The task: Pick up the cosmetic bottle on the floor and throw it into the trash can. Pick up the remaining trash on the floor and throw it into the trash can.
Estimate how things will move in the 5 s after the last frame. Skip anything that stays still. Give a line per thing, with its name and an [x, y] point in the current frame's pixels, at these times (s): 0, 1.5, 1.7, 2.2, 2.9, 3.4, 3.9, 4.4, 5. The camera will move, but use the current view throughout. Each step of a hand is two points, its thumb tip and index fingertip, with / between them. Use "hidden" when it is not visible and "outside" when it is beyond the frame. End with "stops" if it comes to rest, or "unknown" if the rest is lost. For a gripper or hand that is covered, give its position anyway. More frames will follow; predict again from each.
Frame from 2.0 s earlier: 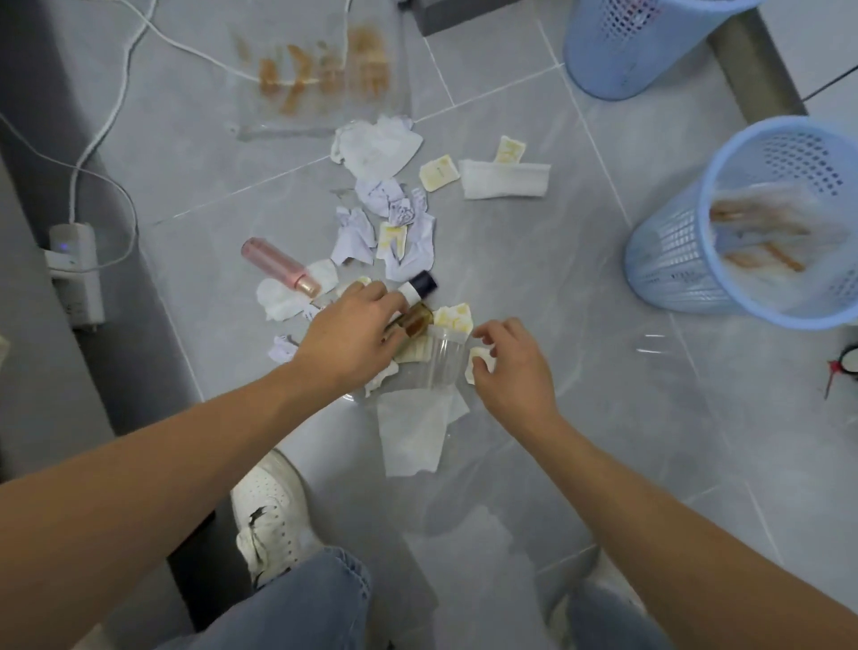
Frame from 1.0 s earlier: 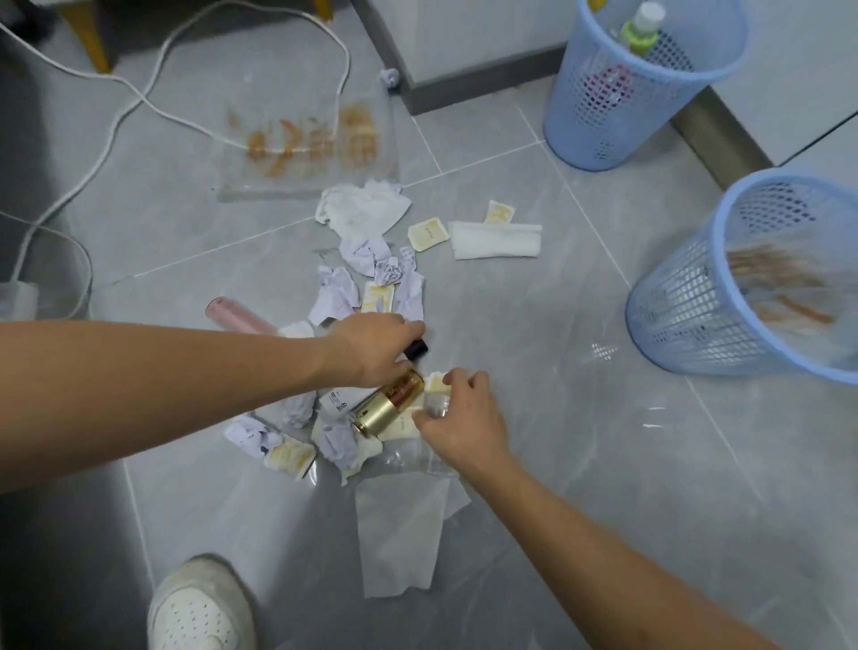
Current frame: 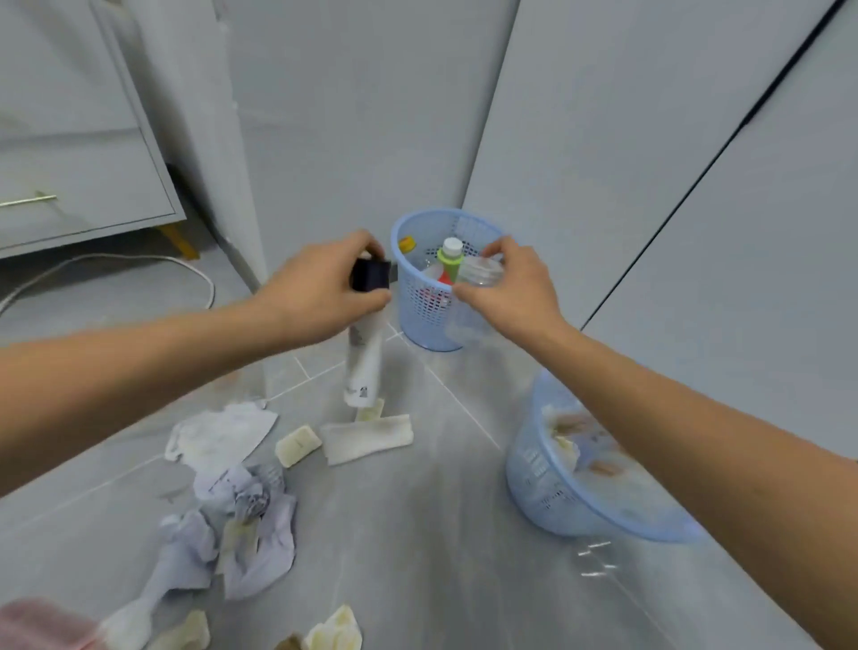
small yellowish sachet: [335, 631] [335, 631] [335, 631] [435, 554] [602, 425] hidden hidden hidden hidden
small yellowish sachet: outside outside outside outside [655, 442] hidden hidden hidden hidden
small yellowish sachet: hidden hidden hidden hidden hidden [327, 649] [327, 649] outside [494, 487]
small yellowish sachet: outside outside outside outside outside outside outside outside [453, 532]
left hand: [389, 291]/[384, 261] [310, 507]/[306, 490] outside outside/[353, 635] [625, 444]/[618, 422] [400, 533]/[397, 508] outside outside [437, 550]/[445, 528]
right hand: [455, 286]/[479, 262] [348, 569]/[348, 538] outside outside [668, 464]/[670, 452] [486, 544]/[479, 522] outside/[314, 641] outside/[333, 646] [501, 502]/[511, 499]

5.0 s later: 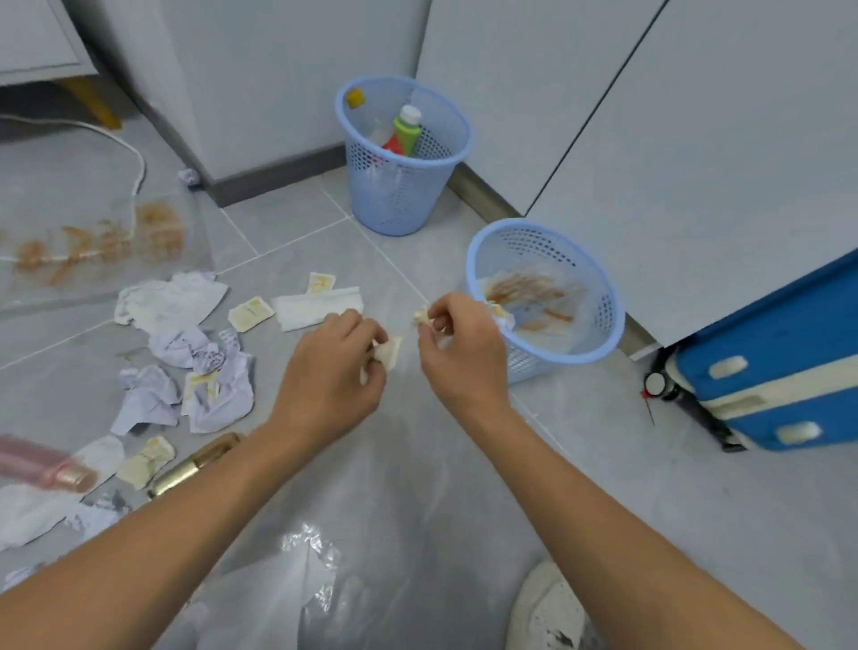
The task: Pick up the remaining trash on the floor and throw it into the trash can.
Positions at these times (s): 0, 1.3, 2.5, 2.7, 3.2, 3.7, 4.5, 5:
flat white tissue sheet: [252, 606] [252, 606] [423, 327] [533, 276] [510, 320] [510, 320] [510, 320] hidden
crumpled white paper: hidden hidden [388, 344] [493, 283] hidden hidden hidden hidden
clear plastic wrapper: [311, 570] [311, 570] [311, 570] [311, 570] [311, 570] [311, 570] [310, 547] [485, 309]
small whitish sachet: hidden hidden hidden hidden hidden hidden [239, 525] [437, 299]
left hand: [371, 366]/[378, 349] [175, 594]/[160, 554] [387, 353]/[386, 341] [492, 282]/[492, 272] [501, 314]/[487, 295] [176, 575]/[177, 564] [229, 554]/[239, 540] [442, 324]/[443, 311]
right hand: [427, 327]/[434, 323] [232, 595]/[232, 553] [442, 336]/[437, 332] [546, 287]/[536, 280] [559, 304]/[539, 299] [300, 537]/[295, 509] [331, 530]/[328, 533] [506, 336]/[497, 334]

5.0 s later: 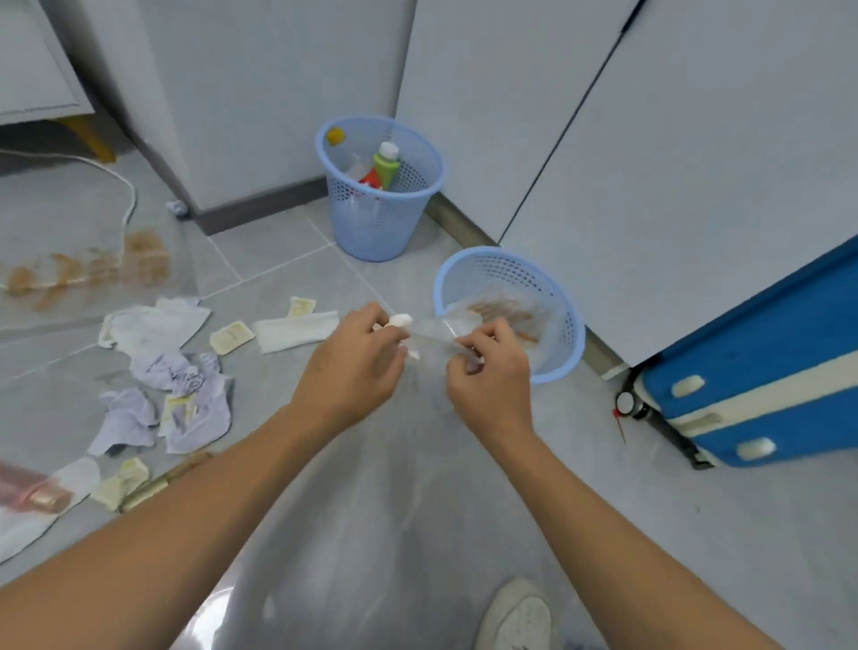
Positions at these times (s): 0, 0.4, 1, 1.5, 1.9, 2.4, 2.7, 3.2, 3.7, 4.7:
gold and amber cosmetic bottle: [166, 481] [166, 481] [166, 481] [166, 481] [166, 481] [166, 481] [166, 481] [166, 481] [166, 481] [137, 497]
pink cosmetic bottle: [30, 490] [30, 490] [30, 490] [30, 490] [30, 490] [30, 490] [30, 490] [30, 490] [30, 490] [59, 486]
clear plastic wrapper: [445, 334] [517, 314] hidden hidden hidden hidden hidden hidden hidden hidden
small whitish sachet: [401, 324] [511, 279] hidden hidden hidden hidden hidden hidden hidden hidden
crumpled printed paper wad: outside outside outside outside [19, 603] [88, 557] [238, 420] [501, 314] [468, 311] [468, 311]
small yellowish sachet: outside outside outside outside outside [170, 540] [320, 373] [527, 333] hidden hidden
left hand: [403, 348]/[407, 335] [499, 299]/[511, 285] [287, 343]/[294, 339] outside [39, 614]/[14, 585] [88, 587]/[74, 563] [236, 448]/[234, 412] [514, 325]/[508, 278] [161, 382]/[170, 365] [27, 503]/[27, 490]
right hand: [464, 358]/[456, 357] [523, 319]/[524, 338] [414, 356]/[406, 363] [84, 647]/[81, 612] outside [172, 559]/[173, 547] [321, 397]/[320, 393] [517, 332]/[515, 322] [305, 359]/[296, 351] [172, 501]/[137, 492]

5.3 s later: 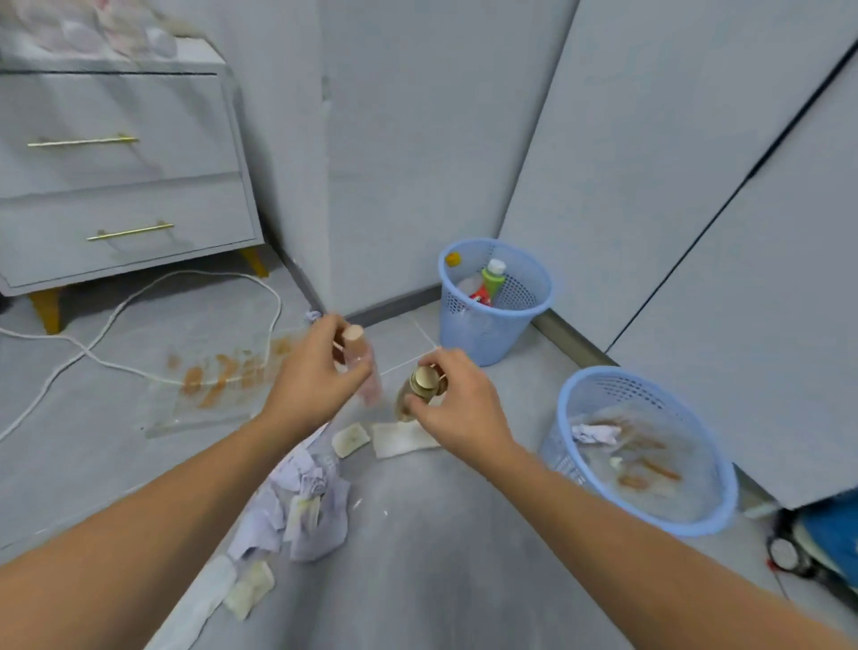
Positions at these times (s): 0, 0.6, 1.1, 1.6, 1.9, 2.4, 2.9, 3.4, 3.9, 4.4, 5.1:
gold and amber cosmetic bottle: [420, 390] [520, 288] hidden hidden hidden hidden hidden hidden hidden hidden hidden
pink cosmetic bottle: [361, 363] [492, 274] hidden hidden hidden hidden hidden hidden hidden hidden hidden
folded white tissue: [402, 438] [402, 438] [402, 438] [402, 438] [398, 442] [452, 428] [657, 458] [641, 462] hidden hidden hidden
small yellowish sachet: [351, 440] [351, 440] [351, 440] [351, 440] [367, 433] [425, 415] [630, 428] hidden hidden hidden hidden
small yellowish sachet: [410, 413] [410, 413] [410, 413] [410, 413] [410, 413] [410, 413] [410, 413] [410, 413] [404, 416] [413, 438] [628, 418]
wrinkled white tissue: [287, 427] [287, 427] [287, 427] [287, 427] [287, 427] [287, 427] [287, 427] [287, 427] [288, 419] [332, 440] [578, 405]
left hand: [371, 360]/[358, 346] [494, 272]/[493, 261] [446, 311]/[443, 304] [345, 462]/[345, 444] [359, 450]/[365, 437] [416, 413]/[426, 410] [624, 428]/[636, 418] [399, 455]/[402, 442] [314, 432]/[311, 414] [320, 448]/[330, 445] [568, 407]/[575, 406]
right hand: [408, 399]/[419, 373] [515, 296]/[523, 280] [490, 306]/[487, 301] [406, 462]/[406, 434] [402, 455]/[414, 447] [480, 434]/[470, 427] [685, 470]/[673, 459] [482, 436]/[475, 428] [401, 431]/[399, 405] [419, 440]/[414, 437] [634, 427]/[634, 421]

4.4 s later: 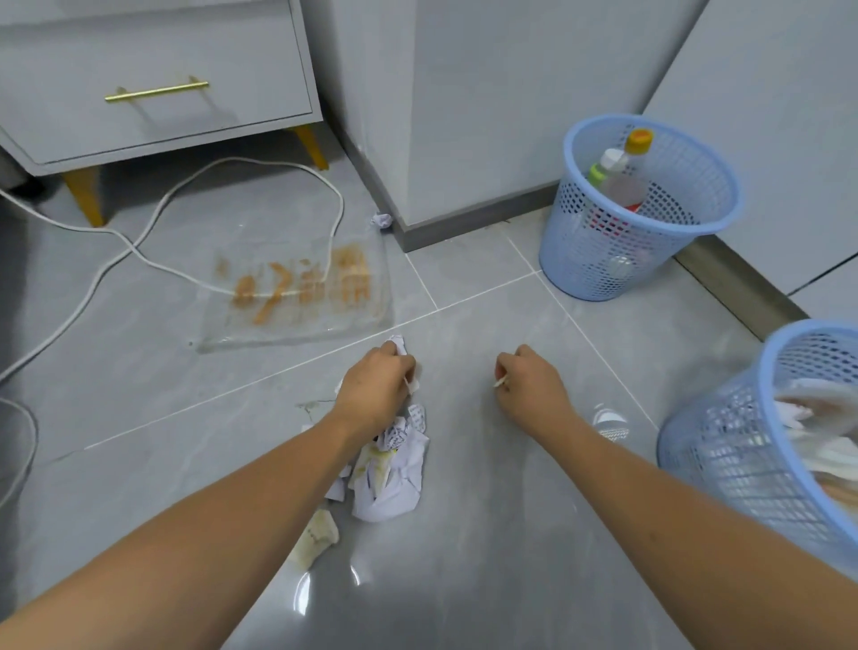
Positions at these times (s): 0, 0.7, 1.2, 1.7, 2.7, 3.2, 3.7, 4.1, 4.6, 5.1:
small yellowish sachet: [501, 382] outside hidden hidden hidden hidden hidden hidden hidden hidden
wrinkled white tissue: [405, 375] [835, 387] [857, 453] [857, 453] [857, 453] [857, 453] hidden hidden hidden hidden
crumpled white paper: [357, 412] [357, 412] [357, 412] [357, 412] [380, 432] [611, 405] outside hidden hidden hidden
large crumpled white paper: [394, 482] [394, 482] [394, 482] [394, 482] [449, 465] [742, 432] outside hidden hidden hidden
small printed paper ball: [395, 434] [395, 434] [395, 434] [395, 434] [395, 434] [395, 434] [395, 434] [395, 434] [395, 434] [450, 417]
left hand: [391, 385]/[403, 382] [837, 392]/[852, 392] outside [358, 527]/[356, 516] [388, 449]/[390, 415] [628, 427]/[630, 383] outside outside [426, 474]/[426, 440] [414, 399]/[436, 369]
right hand: [513, 388]/[507, 383] outside outside [487, 503]/[476, 477] [459, 494]/[455, 473] [730, 478]/[753, 460] outside outside [548, 464]/[541, 435] [443, 429]/[441, 415]

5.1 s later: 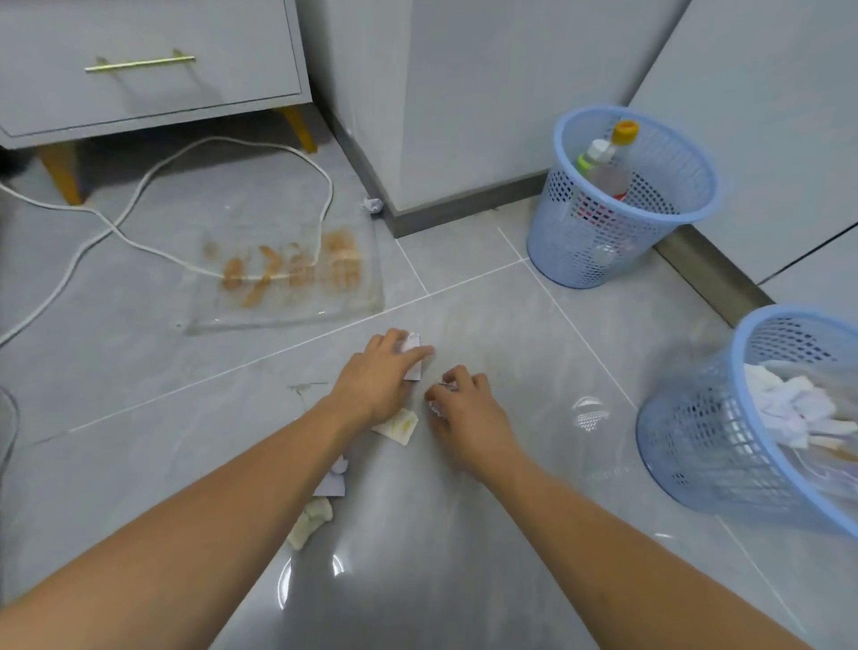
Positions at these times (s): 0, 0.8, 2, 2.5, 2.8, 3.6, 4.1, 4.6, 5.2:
torn white paper scrap: [413, 357] [834, 383] hidden hidden hidden hidden hidden hidden hidden
small printed paper ball: [441, 398] outside hidden hidden hidden hidden hidden hidden hidden
crumpled white paper: [332, 477] [332, 477] [332, 477] [319, 460] [329, 446] outside hidden hidden hidden
small yellowish sachet: [397, 426] [397, 426] [397, 426] [380, 429] [402, 449] outside hidden hidden hidden
long white wipe: [227, 525] [227, 525] [227, 525] [227, 525] [227, 525] [227, 525] [227, 525] [227, 525] [259, 511]
small yellowish sachet: [310, 521] [310, 521] [310, 521] [310, 521] [310, 521] [310, 521] [310, 521] [310, 521] [287, 516]
left hand: [405, 381]/[427, 351] [852, 415]/[849, 387] [279, 535]/[263, 485] [326, 493]/[339, 451] [333, 472]/[341, 465] outside [796, 466]/[785, 414] [236, 505]/[224, 457] [236, 563]/[246, 521]
right hand: [434, 410]/[431, 396] outside [405, 505]/[389, 457] [397, 449]/[379, 424] [418, 458]/[414, 449] outside [855, 438]/[834, 408] [356, 491]/[351, 446] [292, 538]/[289, 487]

